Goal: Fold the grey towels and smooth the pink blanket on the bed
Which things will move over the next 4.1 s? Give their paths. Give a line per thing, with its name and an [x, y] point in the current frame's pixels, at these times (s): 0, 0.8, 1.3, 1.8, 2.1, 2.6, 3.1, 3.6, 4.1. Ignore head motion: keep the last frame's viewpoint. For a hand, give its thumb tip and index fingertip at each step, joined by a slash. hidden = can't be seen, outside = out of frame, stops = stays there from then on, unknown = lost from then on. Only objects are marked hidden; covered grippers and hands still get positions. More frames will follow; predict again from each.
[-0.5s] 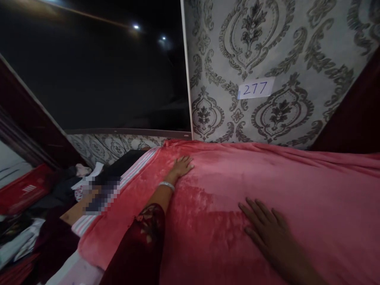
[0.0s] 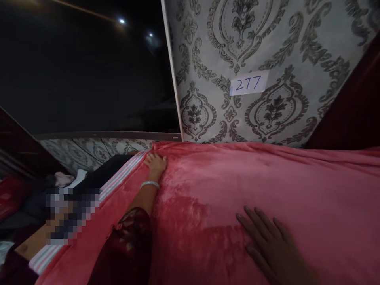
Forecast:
pink fleece blanket: [237, 210] [237, 210] [237, 210] [237, 210] [237, 210] [249, 237] [246, 243] [242, 248] [243, 239]
right hand: [248, 245]/[239, 219] [248, 242]/[238, 217] [246, 237]/[237, 215] [235, 218]/[227, 208] [216, 205]/[212, 201] [216, 205]/[214, 203] [216, 206]/[213, 203] [213, 206]/[212, 190] [220, 200]/[215, 199]

